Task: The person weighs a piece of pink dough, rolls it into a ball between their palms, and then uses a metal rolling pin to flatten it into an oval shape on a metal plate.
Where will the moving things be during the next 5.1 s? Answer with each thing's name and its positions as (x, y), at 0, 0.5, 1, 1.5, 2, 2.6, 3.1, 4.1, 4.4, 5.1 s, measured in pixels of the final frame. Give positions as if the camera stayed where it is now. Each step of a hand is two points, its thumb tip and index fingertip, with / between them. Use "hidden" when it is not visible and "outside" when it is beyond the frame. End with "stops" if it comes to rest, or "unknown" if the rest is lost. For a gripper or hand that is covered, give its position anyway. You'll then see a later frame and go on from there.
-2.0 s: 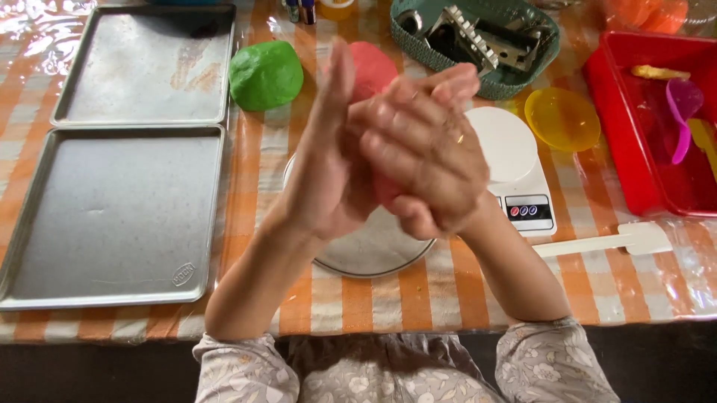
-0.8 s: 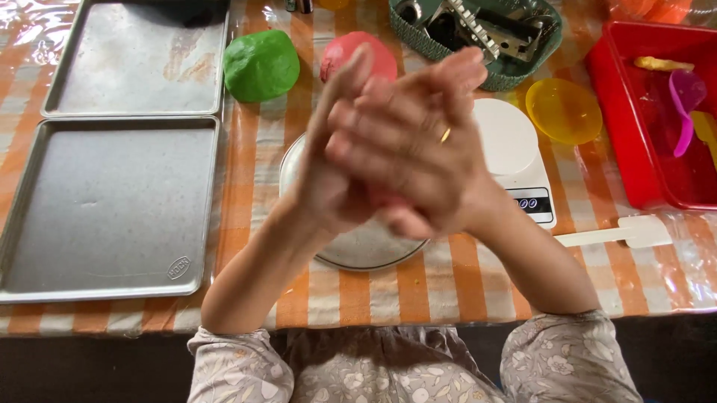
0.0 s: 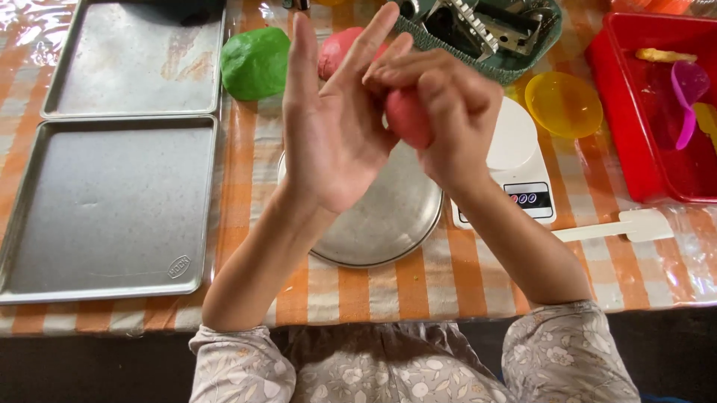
small piece of pink dough: (409, 115) hidden hidden hidden hidden (375, 180) (364, 190) (373, 163) (375, 156) (367, 183)
left hand: (298, 29)/(391, 2) (354, 162)/(343, 137) (336, 203)/(315, 165) stops
right hand: (419, 83)/(384, 96) (356, 160)/(350, 161) (339, 190)/(327, 157) (336, 182)/(322, 148) (330, 191)/(324, 153) (360, 183)/(353, 145) (349, 199)/(334, 159) (322, 180)/(310, 146) (359, 137)/(342, 122) (322, 164)/(315, 136)

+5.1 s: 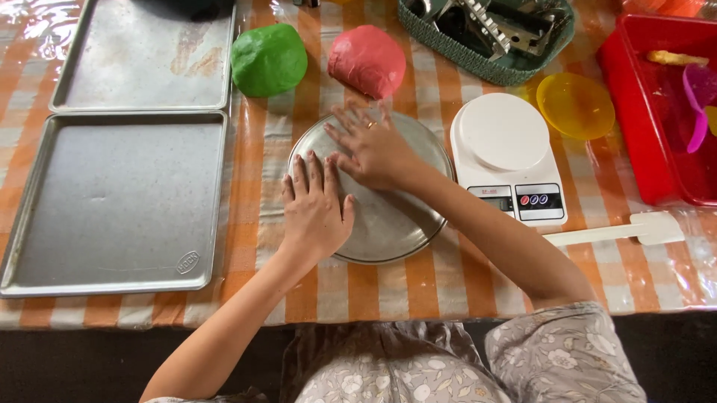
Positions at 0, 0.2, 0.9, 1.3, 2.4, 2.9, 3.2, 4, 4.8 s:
small piece of pink dough: (381, 180) (379, 188) (392, 169) hidden hidden hidden (378, 176) (370, 178) (371, 174)
right hand: (335, 160)/(328, 131) (373, 193)/(352, 165) (379, 167)/(365, 135) (334, 184)/(311, 153) (328, 171)/(315, 144) (331, 169)/(317, 141) (335, 153)/(335, 110) (326, 151)/(320, 123) (362, 134)/(355, 110)

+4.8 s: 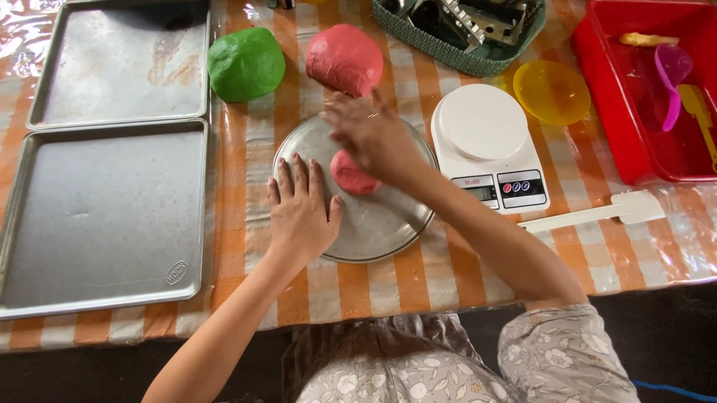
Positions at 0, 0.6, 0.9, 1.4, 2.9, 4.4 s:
small piece of pink dough: (355, 171) (361, 169) (361, 169) (361, 169) (357, 154) (357, 157)
metal rolling pin: hidden hidden hidden (660, 78) (355, 147) (358, 171)
left hand: (337, 199)/(312, 163) (341, 198)/(314, 163) (343, 197)/(316, 161) (330, 192)/(312, 152) (310, 123)/(300, 151) (335, 199)/(319, 163)
right hand: (343, 132)/(335, 109) (630, 133)/(628, 126) (638, 141)/(639, 136) (614, 129)/(632, 119) (381, 116)/(404, 142) (400, 193)/(402, 149)

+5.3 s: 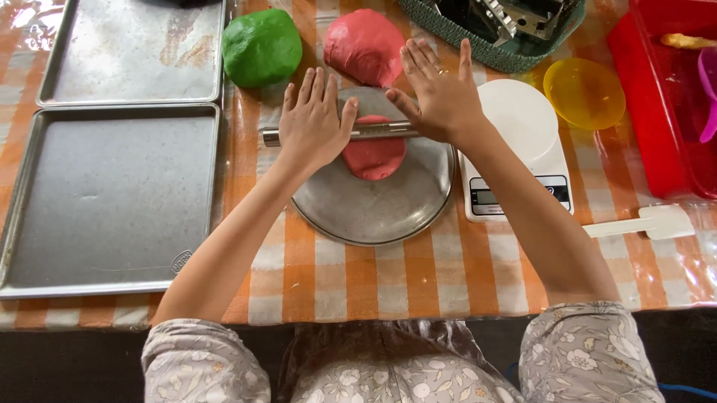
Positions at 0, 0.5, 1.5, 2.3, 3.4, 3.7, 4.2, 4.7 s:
metal rolling pin: (373, 131) (373, 134) (371, 128) (371, 138) (376, 173) (377, 184) (377, 191) (383, 155)
left hand: (355, 99)/(333, 73) (352, 112)/(341, 100) (352, 86)/(336, 64) (351, 131)/(337, 104) (366, 205)/(338, 160) (355, 206)/(343, 181) (344, 203)/(341, 180) (349, 171)/(344, 148)
right hand: (387, 94)/(403, 49) (390, 110)/(399, 79) (380, 99)/(402, 53) (389, 137)/(400, 93) (405, 201)/(418, 150) (424, 212)/(424, 172) (429, 197)/(426, 175) (440, 160)/(439, 140)

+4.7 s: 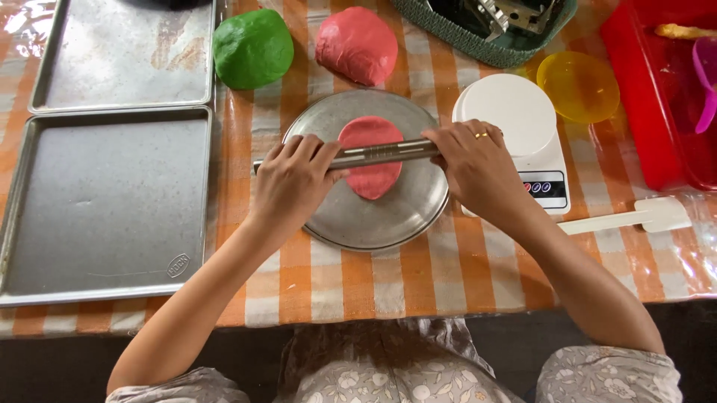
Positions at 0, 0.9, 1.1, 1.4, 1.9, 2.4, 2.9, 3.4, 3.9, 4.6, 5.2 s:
small piece of pink dough: (370, 158) (372, 172) (372, 173) (372, 178) (371, 177) (371, 179) (372, 182) (371, 188) (371, 189) (364, 152) (365, 152)
metal rolling pin: (375, 153) (370, 130) (370, 137) (371, 146) (372, 159) (374, 168) (374, 177) (375, 194) (375, 206) (365, 140) (365, 141)
round metal plate: (366, 169) (370, 186) (370, 185) (369, 189) (368, 188) (366, 187) (365, 192) (365, 199) (366, 199) (360, 162) (360, 163)
left hand: (341, 171)/(335, 148) (342, 146)/(332, 117) (341, 148)/(333, 132) (336, 148)/(328, 146) (337, 150)/(327, 157) (344, 187)/(329, 154) (350, 195)/(329, 162) (348, 209)/(331, 194) (352, 213)/(330, 204) (326, 108)/(321, 70) (332, 114)/(323, 99)
right hand: (433, 158)/(431, 137) (394, 168)/(411, 109) (392, 173)/(415, 120) (399, 172)/(415, 132) (398, 179)/(416, 132) (403, 212)/(421, 157) (403, 225)/(422, 157) (409, 268)/(423, 178) (406, 263)/(421, 188) (379, 120)/(401, 70) (382, 126)/(397, 80)

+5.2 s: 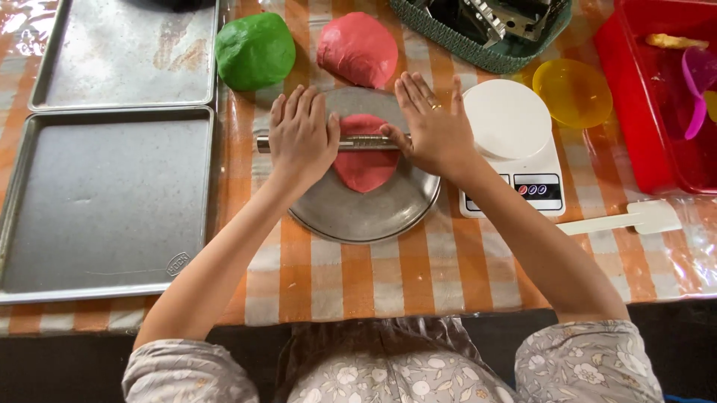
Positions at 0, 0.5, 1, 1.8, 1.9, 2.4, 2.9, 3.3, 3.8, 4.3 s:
metal rolling pin: (365, 142) (364, 151) (365, 114) (364, 147) (365, 133) (365, 132) (366, 147) (366, 108) (366, 115) (367, 148)
left hand: (333, 115)/(323, 100) (348, 153)/(321, 115) (334, 55)/(322, 33) (348, 160)/(322, 119) (352, 121)/(323, 88) (349, 126)/(332, 95) (352, 169)/(329, 124) (346, 64)/(334, 48) (349, 96)/(336, 82) (348, 184)/(333, 141)
right hand: (383, 127)/(397, 83) (380, 148)/(397, 98) (379, 64)/(402, 21) (381, 155)/(399, 104) (380, 119)/(397, 69) (375, 129)/(391, 87) (385, 166)/(401, 111) (381, 67)/(401, 30) (377, 99)/(385, 56) (383, 182)/(393, 128)

